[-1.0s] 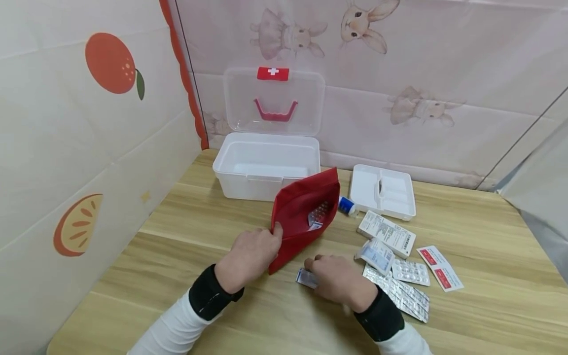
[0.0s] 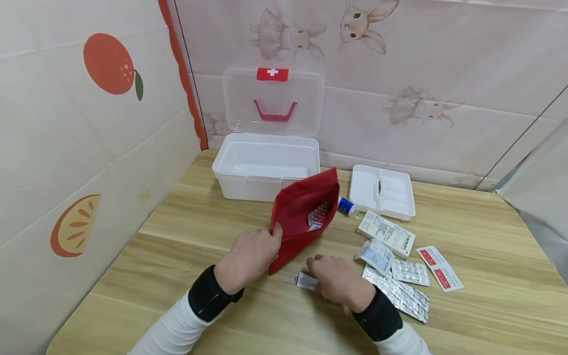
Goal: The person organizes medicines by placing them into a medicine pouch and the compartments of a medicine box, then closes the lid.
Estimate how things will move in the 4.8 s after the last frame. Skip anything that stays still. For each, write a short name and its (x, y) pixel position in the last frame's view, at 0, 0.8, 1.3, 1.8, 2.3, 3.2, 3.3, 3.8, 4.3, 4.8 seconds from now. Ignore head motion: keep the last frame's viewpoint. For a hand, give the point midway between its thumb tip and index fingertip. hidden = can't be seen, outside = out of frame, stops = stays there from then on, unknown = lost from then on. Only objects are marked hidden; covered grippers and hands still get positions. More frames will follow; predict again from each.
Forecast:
narrow white and blue sachet: (311, 282) (311, 268) (309, 254) (308, 244) (308, 241) (307, 226) (308, 223) (316, 217) (316, 218) (320, 215)
right hand: (310, 281) (311, 267) (308, 258) (306, 247) (307, 245) (311, 239) stops

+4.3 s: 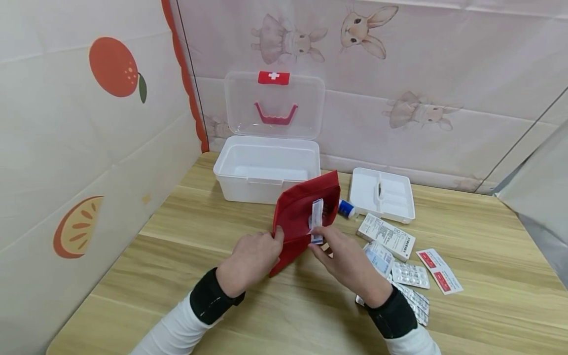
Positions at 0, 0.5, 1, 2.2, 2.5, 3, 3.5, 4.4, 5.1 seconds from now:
right hand: (306, 242) (308, 239) (307, 238) (317, 234) (319, 233) (317, 233) (319, 235) (358, 230) (370, 253)

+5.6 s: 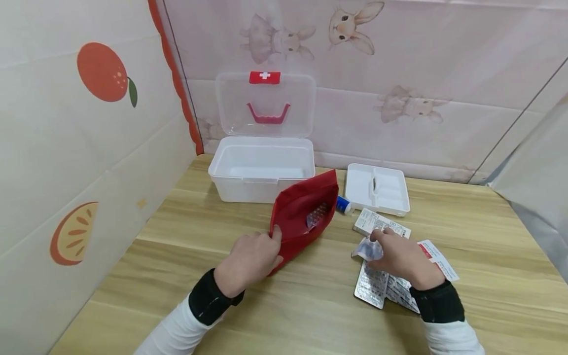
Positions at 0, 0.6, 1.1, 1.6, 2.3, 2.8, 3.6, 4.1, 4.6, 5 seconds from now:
blister pack of green capsules: (372, 284) (372, 284) (368, 284) (355, 270) (349, 264) (350, 251) (351, 230) (357, 220) (348, 224) (333, 225)
square pale blue sachet: (368, 250) (367, 248) (365, 249) (371, 245) hidden hidden (363, 261) stops
right hand: (364, 255) (365, 275) (363, 273) (352, 267) (354, 258) (357, 249) (362, 230) (368, 223) (363, 225) (349, 226)

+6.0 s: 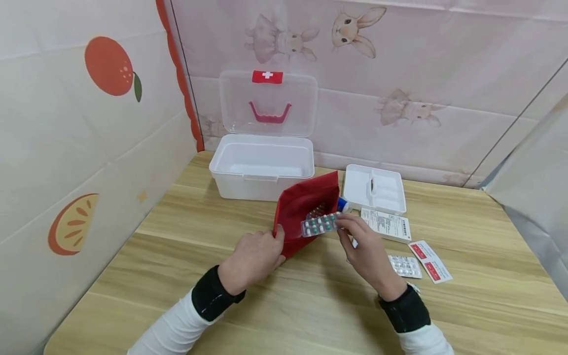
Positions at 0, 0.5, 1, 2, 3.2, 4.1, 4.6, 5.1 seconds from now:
small silver tablet blister pack: (405, 266) (405, 266) (405, 266) (405, 266) (405, 266) (405, 266) (405, 266) (392, 267)
right hand: (333, 228) (325, 228) (323, 229) (322, 230) (375, 221) (426, 242) (408, 258) (397, 268)

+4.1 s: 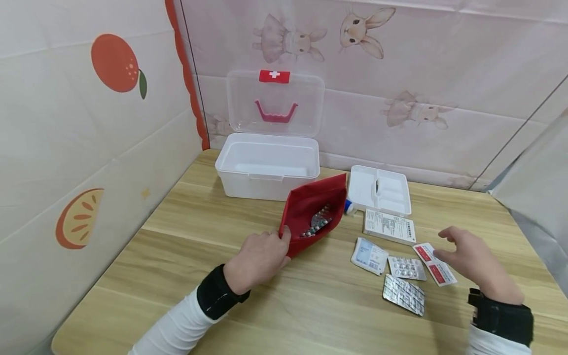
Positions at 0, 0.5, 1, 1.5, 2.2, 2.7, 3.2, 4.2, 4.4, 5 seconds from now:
small silver tablet blister pack: (407, 268) (407, 268) (404, 268) (405, 264) (407, 253) (405, 237) (388, 224) (362, 221) (354, 221) (330, 225)
right hand: (432, 244) (413, 261) (402, 270) (401, 267) (409, 257) (406, 238) (393, 225) (367, 227) (360, 227) (334, 235)

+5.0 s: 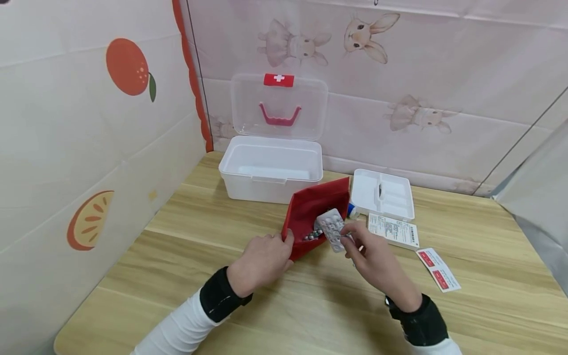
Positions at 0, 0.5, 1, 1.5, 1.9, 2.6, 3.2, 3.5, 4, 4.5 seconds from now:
right hand: (337, 238) (332, 237) (332, 233) (331, 233) (328, 233) (325, 233) (321, 238) stops

